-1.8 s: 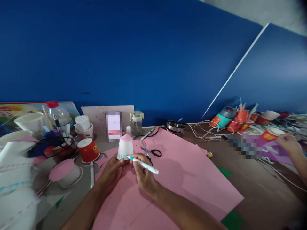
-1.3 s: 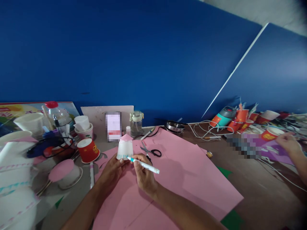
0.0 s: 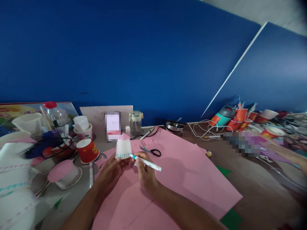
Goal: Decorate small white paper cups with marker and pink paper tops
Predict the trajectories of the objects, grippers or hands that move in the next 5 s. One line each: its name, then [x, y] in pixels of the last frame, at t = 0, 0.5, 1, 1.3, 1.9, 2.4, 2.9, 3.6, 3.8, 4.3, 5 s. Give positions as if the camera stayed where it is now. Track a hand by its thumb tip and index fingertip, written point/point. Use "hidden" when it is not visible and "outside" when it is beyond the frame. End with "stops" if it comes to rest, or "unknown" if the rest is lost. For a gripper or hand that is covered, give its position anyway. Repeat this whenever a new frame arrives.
right hand: [138, 157]/[134, 158] [137, 159]/[132, 158] [138, 158]/[134, 158] [141, 156]/[135, 156] [140, 157]/[138, 148] [138, 160]/[135, 150] [137, 159]/[134, 158] [136, 159]/[132, 159] [136, 160]/[132, 159] [136, 159]/[132, 160] [139, 156]/[135, 158]

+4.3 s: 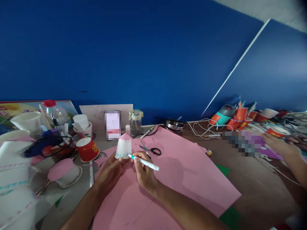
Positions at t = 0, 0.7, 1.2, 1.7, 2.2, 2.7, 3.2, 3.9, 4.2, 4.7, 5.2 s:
left hand: [124, 157]/[128, 149] [124, 157]/[127, 150] [124, 157]/[127, 147] [124, 157]/[127, 148] [123, 156]/[127, 147] [120, 153]/[126, 149] stops

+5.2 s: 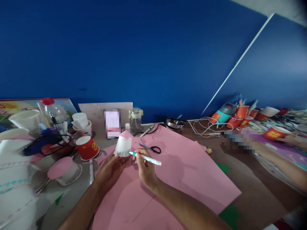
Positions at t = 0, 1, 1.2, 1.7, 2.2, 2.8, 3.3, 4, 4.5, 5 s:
white paper cup with pink cone top: [124, 144] [124, 145] [124, 144] [124, 143] [125, 144] [126, 145] [125, 145] [120, 143] [114, 145] [126, 147]
white marker with teal tip: [146, 158] [150, 156] [149, 157] [146, 157] [143, 160] [143, 160] [144, 156] [143, 158] [141, 162] [144, 160]
left hand: [120, 151]/[125, 146] [119, 151]/[127, 146] [119, 151]/[125, 147] [118, 151]/[125, 148] [119, 151]/[127, 147] [121, 152]/[129, 145] [122, 154]/[126, 144] [115, 148]/[122, 148] [111, 149]/[117, 150] [121, 153]/[126, 145]
right hand: [138, 154]/[134, 155] [144, 149]/[140, 144] [143, 148]/[141, 143] [139, 152]/[140, 144] [137, 154]/[137, 144] [137, 154]/[137, 145] [139, 151]/[139, 142] [138, 152]/[137, 143] [136, 155]/[134, 147] [138, 152]/[137, 145]

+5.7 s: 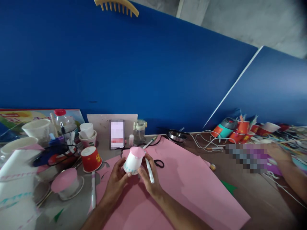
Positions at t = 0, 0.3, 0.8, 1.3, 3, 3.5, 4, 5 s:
white paper cup with pink cone top: [134, 160] [138, 163] [143, 163] [139, 162] [62, 176] [55, 179] [62, 185] [53, 186]
white marker with teal tip: [150, 171] [151, 170] [152, 170] [152, 170] [86, 178] [74, 181] [83, 184] [139, 166]
left hand: [132, 169]/[126, 158] [133, 173]/[124, 159] [126, 168]/[128, 175] [128, 172]/[127, 162] unknown
right hand: [140, 168]/[142, 154] [141, 166]/[140, 159] [151, 159]/[139, 159] [142, 165]/[141, 156] [59, 187]/[72, 160] [49, 190]/[61, 165] [68, 192]/[72, 162] [131, 166]/[132, 152]

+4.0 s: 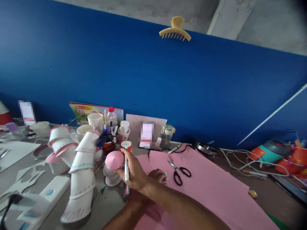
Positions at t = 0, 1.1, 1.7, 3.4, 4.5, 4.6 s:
white paper cup with pink cone top: [114, 164] [107, 162] stops
white marker with teal tip: [127, 167] [171, 166] [177, 178] [178, 168] [177, 173] [176, 174]
small white marker cap: hidden hidden [168, 173] [154, 161] [158, 162] [158, 164]
left hand: [163, 183]/[168, 182] [167, 174]/[168, 174] [156, 162]/[156, 164] [153, 158]/[154, 163] [160, 165]/[161, 169] [161, 167]/[162, 171]
right hand: [117, 170]/[120, 148] [163, 165]/[164, 151] [173, 176]/[171, 163] [173, 165]/[168, 166] [170, 169]/[165, 159] [169, 170]/[164, 160]

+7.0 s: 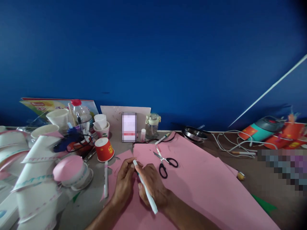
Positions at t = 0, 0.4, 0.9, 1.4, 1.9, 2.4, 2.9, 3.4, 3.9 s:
white marker with teal tip: [146, 188] [147, 188] [145, 174] [121, 161] [115, 149] stops
small white marker cap: [135, 164] [135, 165] [139, 153] [122, 151] [117, 140] stops
right hand: [140, 182]/[137, 166] [140, 182]/[134, 169] [143, 171]/[138, 163] [124, 156]/[115, 151] [134, 157]/[130, 147] [137, 179]/[133, 165] [134, 183]/[132, 174] [131, 194]/[132, 184] [155, 163]/[153, 158]

